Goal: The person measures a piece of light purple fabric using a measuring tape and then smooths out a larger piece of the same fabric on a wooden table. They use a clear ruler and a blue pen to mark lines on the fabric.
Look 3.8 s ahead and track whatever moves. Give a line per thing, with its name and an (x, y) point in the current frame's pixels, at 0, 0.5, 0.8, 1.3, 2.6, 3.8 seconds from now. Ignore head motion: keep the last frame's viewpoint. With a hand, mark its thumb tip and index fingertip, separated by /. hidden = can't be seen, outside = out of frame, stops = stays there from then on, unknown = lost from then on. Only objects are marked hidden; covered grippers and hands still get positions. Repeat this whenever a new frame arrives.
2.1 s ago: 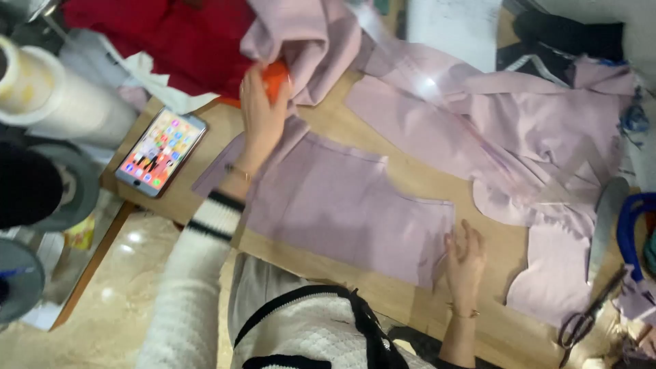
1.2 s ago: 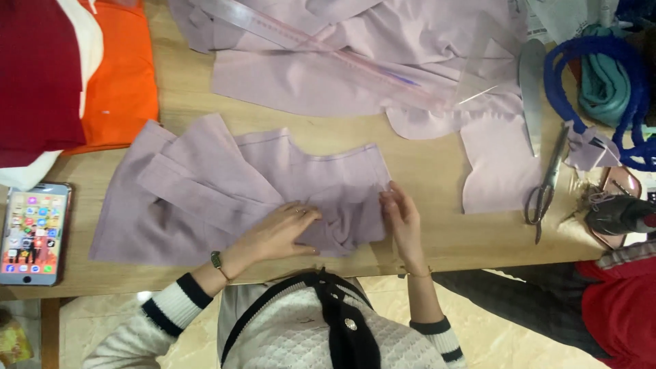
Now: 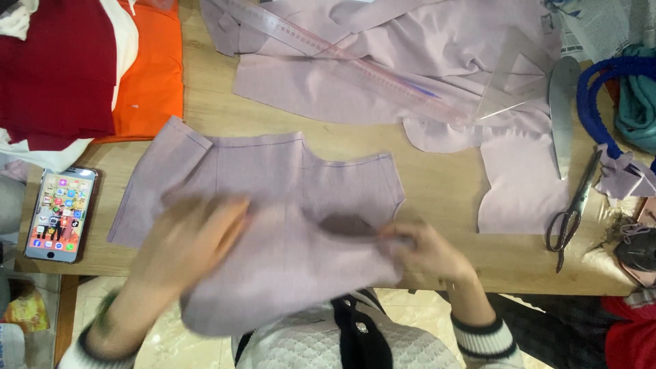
short purple bodice fabric piece: (292, 264) (303, 204) (311, 200) (324, 201) (336, 200) (336, 200)
white measuring tape: hidden hidden hidden hidden outside (406, 172)
left hand: (243, 218)/(239, 205) (279, 146)/(279, 138) (285, 146)/(284, 123) (312, 175)/(307, 140) (323, 158)/(310, 124) (377, 170)/(394, 168)
right hand: (383, 249)/(373, 240) (377, 180)/(381, 176) (382, 177)/(387, 165) (350, 194)/(356, 166) outside (404, 253)/(399, 252)

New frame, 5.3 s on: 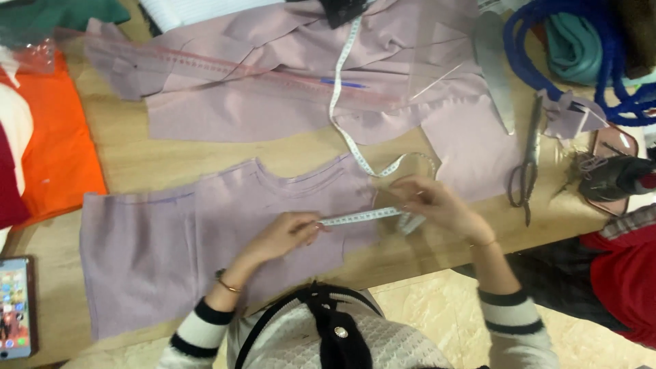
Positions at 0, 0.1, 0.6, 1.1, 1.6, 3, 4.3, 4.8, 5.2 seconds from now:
white measuring tape: (364, 169) (368, 171) (358, 161) (357, 162) (355, 160) (358, 162) (357, 157) (355, 152) (354, 148)
left hand: (320, 227)/(330, 231) (306, 228)/(317, 235) (297, 205)/(297, 211) (262, 195)/(241, 186) (258, 185)/(237, 180) (271, 188)/(259, 177) (301, 190)/(301, 195) stops
right hand: (400, 207)/(389, 191) (410, 203)/(400, 187) (394, 182)/(388, 182) (274, 202)/(275, 203) (268, 194)/(268, 195) (291, 198)/(291, 198) (310, 192)/(312, 193) (349, 175)/(350, 173) (351, 171)/(354, 170)

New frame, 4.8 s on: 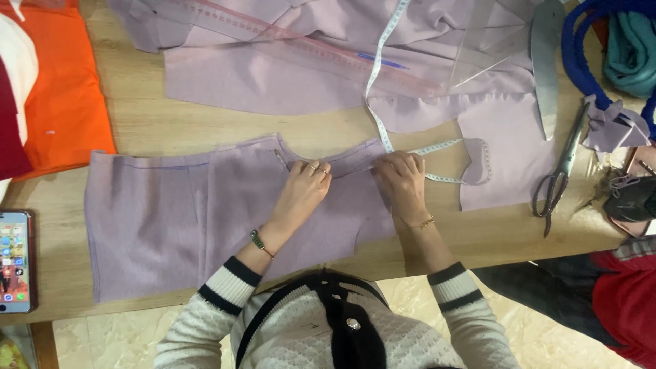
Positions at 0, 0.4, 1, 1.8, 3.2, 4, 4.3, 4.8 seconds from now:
short purple bodice fabric piece: (302, 225) (302, 225) (302, 225) (288, 229) (277, 234) stops
left hand: (322, 176)/(321, 184) (321, 176)/(320, 184) (321, 176)/(321, 179) (311, 206)/(293, 187) (280, 154)/(271, 150) (279, 152)/(270, 147) (280, 154)/(270, 147) (294, 159)/(291, 152)
right hand: (375, 165)/(375, 163) (377, 160)/(380, 159) (378, 160)/(378, 158) (326, 178)/(326, 177) (286, 159)/(287, 159) (318, 171)/(319, 170) stops

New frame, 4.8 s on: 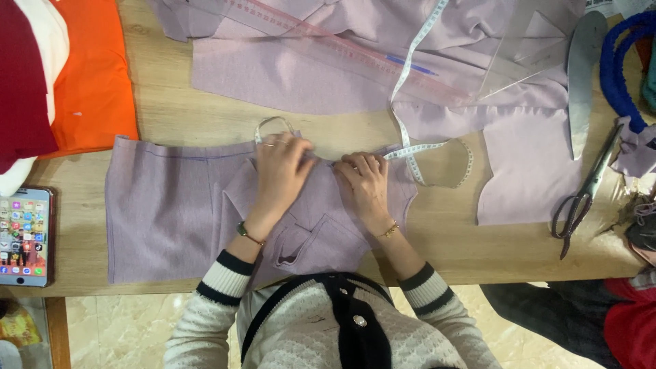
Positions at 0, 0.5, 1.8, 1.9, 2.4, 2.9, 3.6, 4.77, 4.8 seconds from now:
white measuring tape: (406, 144) (403, 137) (447, 134) stops
blue pen: (412, 65) (412, 65) (412, 65) (412, 65) (434, 72) (570, 158) (640, 143) (625, 145) (624, 148)
left hand: (314, 158)/(312, 150) (330, 159)/(331, 162) (338, 188)/(339, 189) (345, 208)/(349, 202) (352, 235)/(351, 228) (353, 224)/(348, 206) (340, 218)/(334, 199) stops
right hand: (335, 169)/(336, 168) (379, 163)/(378, 162) (428, 111)/(425, 104) (437, 83)/(427, 68) (445, 77)/(442, 60) (549, 152)/(553, 153) (636, 127)/(631, 131) (608, 145)/(639, 131) (599, 153)/(641, 135)

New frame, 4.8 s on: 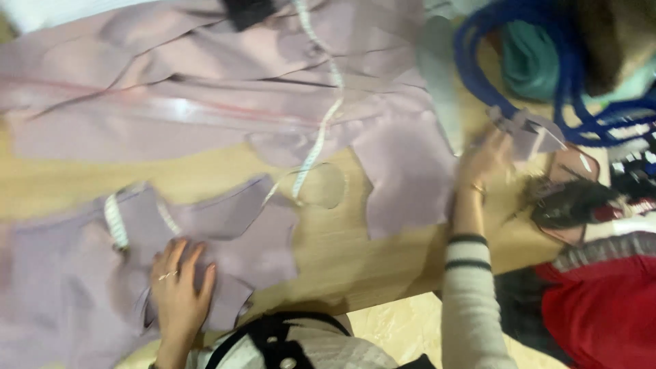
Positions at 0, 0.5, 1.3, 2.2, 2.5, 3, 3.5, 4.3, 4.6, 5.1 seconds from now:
long purple cut fabric panel: (72, 287) (87, 281) (169, 260) outside outside stops
short purple bodice fabric piece: (128, 297) (128, 297) hidden outside outside stops
white measuring tape: (313, 156) (313, 156) (313, 156) (292, 151) (298, 121) (367, 73) (410, 130) stops
blue pen: (495, 138) (506, 170) stops
long clear ruler with red markings: (169, 106) (169, 106) (169, 106) (169, 106) (169, 106) (368, 81) hidden hidden hidden hidden
clear triangular set square: (367, 73) (367, 73) (367, 73) (367, 73) (367, 73) (367, 73) (367, 73) (432, 52) hidden hidden
large light purple fabric sheet: (241, 82) (241, 82) (241, 82) (241, 82) (241, 82) (241, 82) (241, 82) (222, 88) (230, 108) (225, 135)
left hand: (210, 266)/(201, 248) outside (72, 337)/(81, 292) outside (151, 199)/(121, 176) (186, 158)/(168, 136) (167, 149)/(136, 133) (59, 154)/(56, 159) (40, 210)/(39, 213) (31, 264)/(37, 260)
right hand: (479, 146)/(504, 123) (458, 163)/(479, 159) (144, 362)/(149, 327) (306, 187)/(302, 153) (304, 123)/(305, 110) (385, 107)/(392, 99) (461, 90)/(489, 79) (424, 90)/(431, 77) (362, 158)/(352, 141) (459, 184)/(457, 176)

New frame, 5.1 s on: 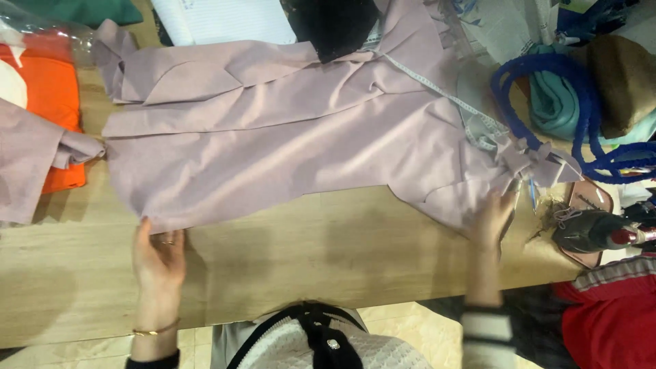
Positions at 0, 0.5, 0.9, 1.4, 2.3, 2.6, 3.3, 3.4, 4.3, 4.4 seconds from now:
large light purple fabric sheet: (302, 133) (288, 131) (304, 146) (295, 147) (283, 147) (292, 164) (281, 129) (281, 129) (277, 115) (278, 117)
left hand: (148, 215)/(147, 214) (150, 172)/(169, 159) (53, 161)/(99, 145) unknown
right hand: (498, 195)/(494, 190) (424, 151)/(398, 141) (601, 150)/(581, 117) unknown

